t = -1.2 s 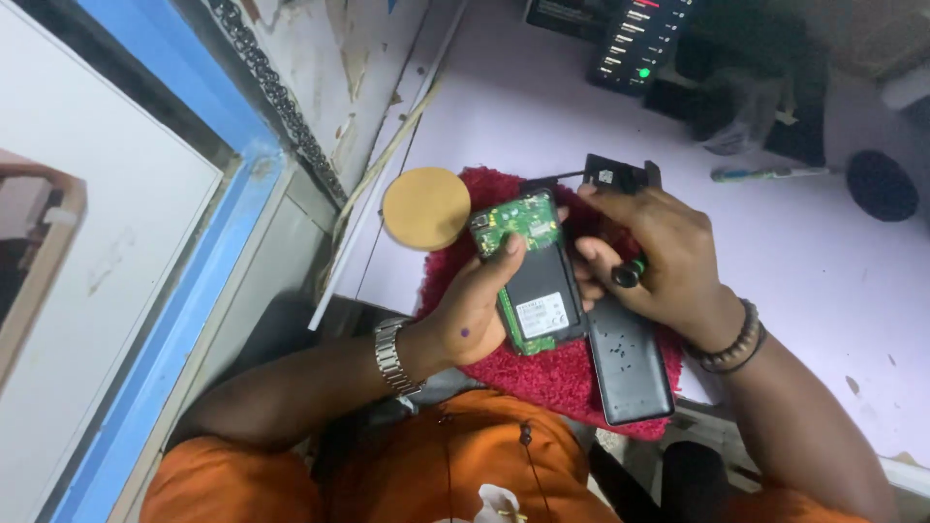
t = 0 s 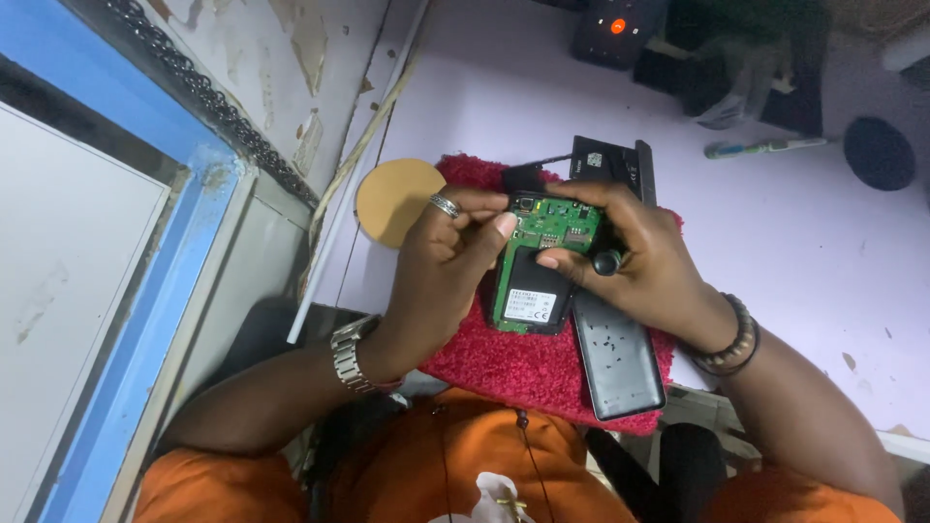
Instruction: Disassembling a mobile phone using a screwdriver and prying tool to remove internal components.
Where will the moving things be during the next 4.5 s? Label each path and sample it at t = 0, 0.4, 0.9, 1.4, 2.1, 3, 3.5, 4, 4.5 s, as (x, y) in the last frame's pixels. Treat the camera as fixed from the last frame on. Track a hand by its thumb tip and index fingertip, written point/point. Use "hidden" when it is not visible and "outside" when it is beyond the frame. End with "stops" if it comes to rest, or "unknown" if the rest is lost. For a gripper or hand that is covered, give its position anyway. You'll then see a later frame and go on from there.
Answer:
opened phone with green circuit board: (543, 264) (543, 263) (543, 266) (546, 273) (543, 284) (548, 285) stops
black and green screwdriver: (607, 261) (605, 247) (607, 252) (609, 236) (600, 267) (579, 265) (637, 231) (587, 273) (716, 286)
left hand: (507, 226)/(506, 206) (509, 227)/(506, 213) (510, 230)/(506, 215) (513, 227)/(505, 180) (523, 239)/(533, 202) (542, 241)/(547, 206) (526, 236)/(532, 202) stops
right hand: (547, 264)/(557, 188) (549, 260)/(550, 184) (551, 267)/(552, 188) (558, 255)/(568, 171) (553, 246)/(560, 238) (538, 247)/(549, 224) (586, 222)/(583, 199) (548, 237)/(547, 234) (676, 250)/(652, 218)

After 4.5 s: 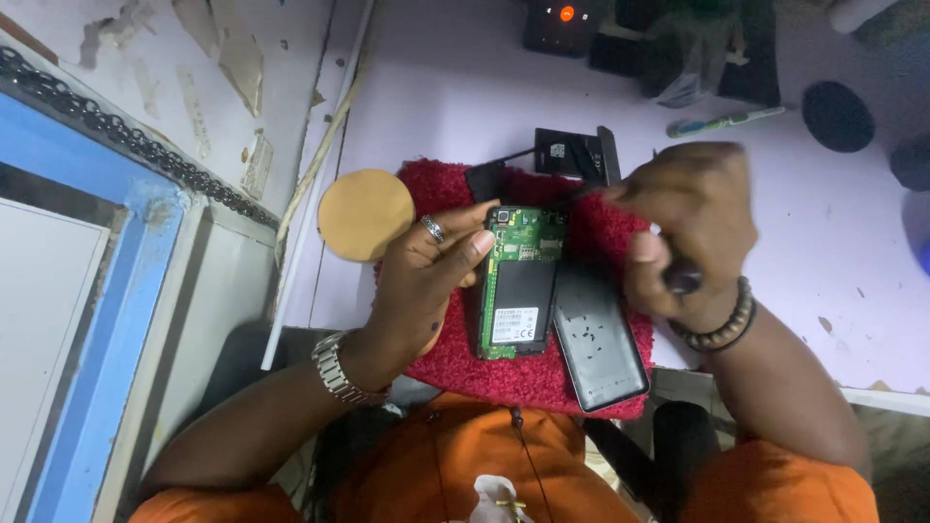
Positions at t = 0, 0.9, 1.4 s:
black and green screwdriver: (680, 276) outside (717, 453)
black phone back cover: (599, 338) (607, 339) (612, 357)
right hand: (637, 244)/(612, 212) outside (685, 467)/(679, 459)

